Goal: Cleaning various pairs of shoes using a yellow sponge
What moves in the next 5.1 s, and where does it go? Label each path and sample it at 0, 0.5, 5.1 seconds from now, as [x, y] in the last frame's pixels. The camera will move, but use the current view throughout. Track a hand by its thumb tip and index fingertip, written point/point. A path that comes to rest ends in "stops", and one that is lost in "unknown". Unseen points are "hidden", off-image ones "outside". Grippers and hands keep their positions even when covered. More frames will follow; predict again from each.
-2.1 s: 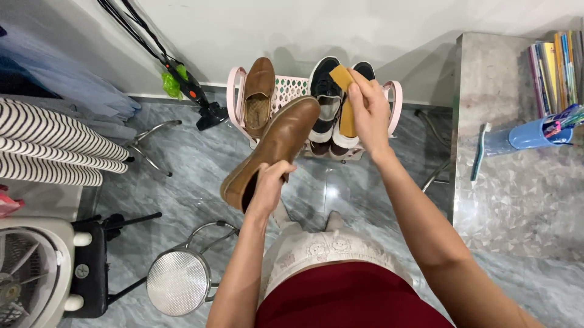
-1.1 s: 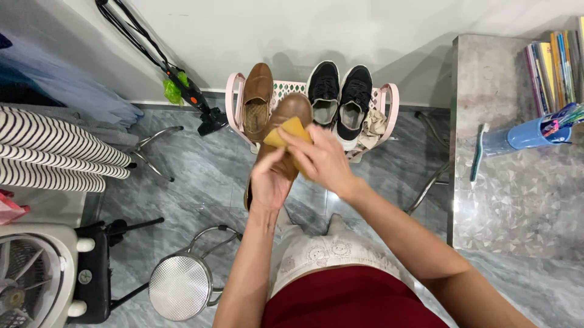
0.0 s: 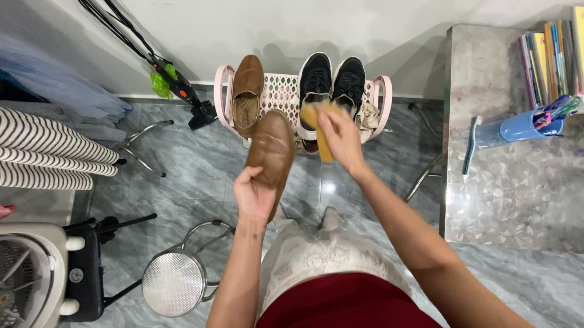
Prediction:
yellow sponge: [319, 128] [330, 194] [279, 172]
brown leather loafer: [269, 162] [277, 93] [289, 127]
left hand: [266, 163]/[272, 146] [274, 79]/[277, 75] [151, 215]/[161, 210]
right hand: [316, 120]/[314, 112] [326, 177]/[323, 179] [278, 163]/[281, 159]

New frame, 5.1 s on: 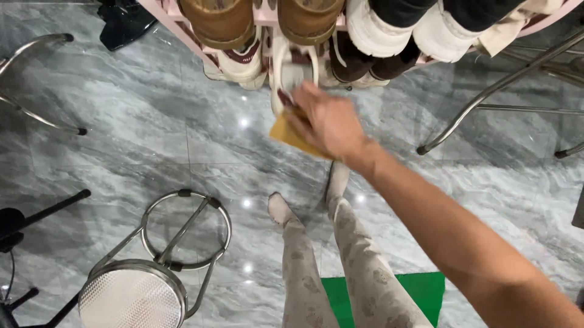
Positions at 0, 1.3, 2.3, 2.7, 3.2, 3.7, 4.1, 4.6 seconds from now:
yellow sponge: [292, 135] [371, 232] [338, 159] [331, 158] [301, 204] [302, 157] [358, 137] [313, 173]
white sneaker with maroon heel: [295, 73] [273, 167] [297, 206] [292, 211] [287, 194] [291, 199] [291, 196] [289, 186]
left hand: outside/[20, 269] [283, 180]/[289, 177] [337, 217]/[336, 210] [314, 242]/[326, 217] [317, 230]/[322, 225] [321, 229]/[329, 213] [311, 212]/[307, 231] [301, 192]/[309, 189]
right hand: [290, 116]/[295, 107] [371, 214]/[373, 199] [344, 173]/[334, 154] [336, 174]/[332, 168] [328, 202]/[311, 209] [311, 171]/[304, 167] [362, 128]/[354, 114] [332, 176]/[322, 163]

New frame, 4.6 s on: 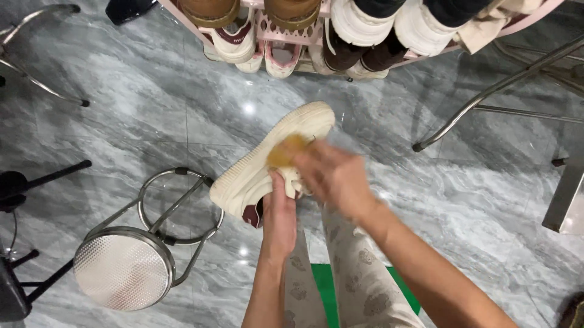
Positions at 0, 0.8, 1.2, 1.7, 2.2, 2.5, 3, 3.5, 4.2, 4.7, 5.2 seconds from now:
yellow sponge: [288, 151] [295, 212] [356, 298] [580, 247] [556, 177] [433, 184] [417, 23] [423, 223] hidden [420, 201] outside
white sneaker with maroon heel: [269, 164] [319, 206] [360, 214] [389, 247] [344, 229] [310, 226] [324, 252] [317, 259] [301, 253] [294, 219] [227, 172]
left hand: [278, 169]/[290, 170] [255, 255]/[292, 209] [263, 308]/[317, 222] [316, 299]/[351, 206] [261, 266]/[315, 192] [182, 265]/[272, 181] [226, 297]/[260, 208] [214, 309]/[254, 218] [146, 319]/[199, 223] [155, 261]/[208, 172] [130, 217]/[156, 170]
right hand: [306, 155]/[297, 142] [329, 236]/[306, 224] [401, 308]/[382, 308] [563, 235]/outside [530, 175]/[545, 144] [424, 190]/[423, 162] outside [394, 206]/[415, 155] unknown

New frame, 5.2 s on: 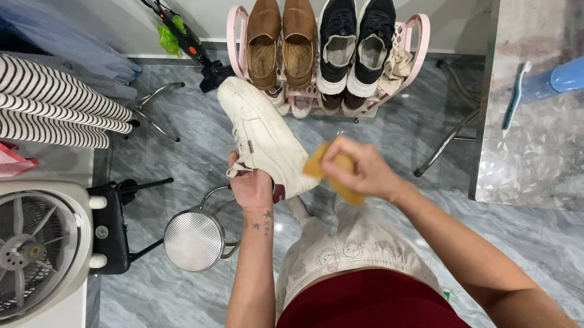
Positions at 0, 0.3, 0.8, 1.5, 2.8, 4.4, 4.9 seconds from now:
yellow sponge: [332, 169] [334, 99] [314, 126] [330, 107] [363, 93] hidden hidden
white sneaker with maroon heel: [266, 141] [285, 144] [288, 147] [298, 150] [291, 147] [265, 135] [283, 140]
left hand: [231, 153]/[241, 139] [243, 153]/[259, 136] [267, 158]/[277, 140] [294, 170]/[298, 152] [320, 177]/[308, 163] [251, 139]/[259, 128] [268, 136]/[277, 127]
right hand: [321, 171]/[324, 165] [318, 107]/[347, 70] [314, 148]/[314, 124] [322, 116]/[324, 115] [361, 74]/[361, 70] unknown

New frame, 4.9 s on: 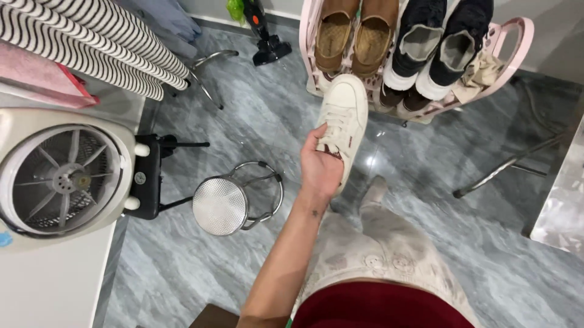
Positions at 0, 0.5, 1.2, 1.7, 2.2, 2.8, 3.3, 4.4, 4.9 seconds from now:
yellow sponge: hidden hidden [389, 136] [419, 118] [390, 131] [366, 143] [373, 167] [406, 166] [383, 174]
white sneaker with maroon heel: [340, 129] [346, 127] [357, 121] [361, 124] [370, 121] [355, 130] [353, 135] [344, 131] [345, 127]
left hand: [326, 122]/[337, 114] [329, 124]/[339, 114] [337, 125]/[356, 111] [384, 160]/[378, 159] [362, 158]/[366, 146] [323, 137]/[348, 124] [328, 136]/[341, 122] [300, 133]/[313, 123] [336, 130]/[347, 122]

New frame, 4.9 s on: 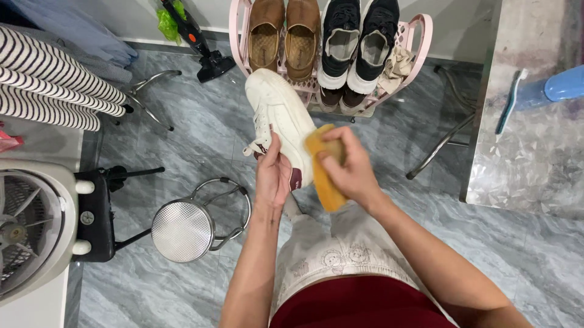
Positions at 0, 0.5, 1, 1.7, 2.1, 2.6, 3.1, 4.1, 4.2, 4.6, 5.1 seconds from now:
yellow sponge: [326, 167] [304, 169] [326, 195] [310, 153] [307, 122] [307, 118] [328, 129] [345, 186] [353, 172] [354, 147] [389, 151]
white sneaker with maroon heel: [281, 128] [283, 134] [284, 147] [297, 99] [299, 91] stops
dark brown sneaker with white stripes: [329, 97] [329, 97] [329, 97] [329, 97] [329, 97] [329, 97] [330, 97] [317, 146] [316, 147] [322, 155] [341, 155]
left hand: [275, 132]/[285, 124] [280, 144]/[300, 144] [291, 143]/[294, 142] [313, 87]/[306, 86] [289, 109]/[280, 102] [274, 79]/[261, 89] [297, 111]/[303, 110] [310, 152]/[318, 145] [311, 154]/[318, 148] [324, 161]/[325, 156] [335, 163]/[339, 155]
right hand: [321, 154]/[323, 140] [300, 153]/[303, 142] [318, 184]/[321, 171] [302, 133]/[306, 125] [300, 110]/[301, 116] [300, 104]/[303, 101] [328, 128]/[332, 115] [339, 182]/[346, 172] [353, 162]/[364, 153] [355, 144]/[363, 129] [393, 143]/[394, 134]

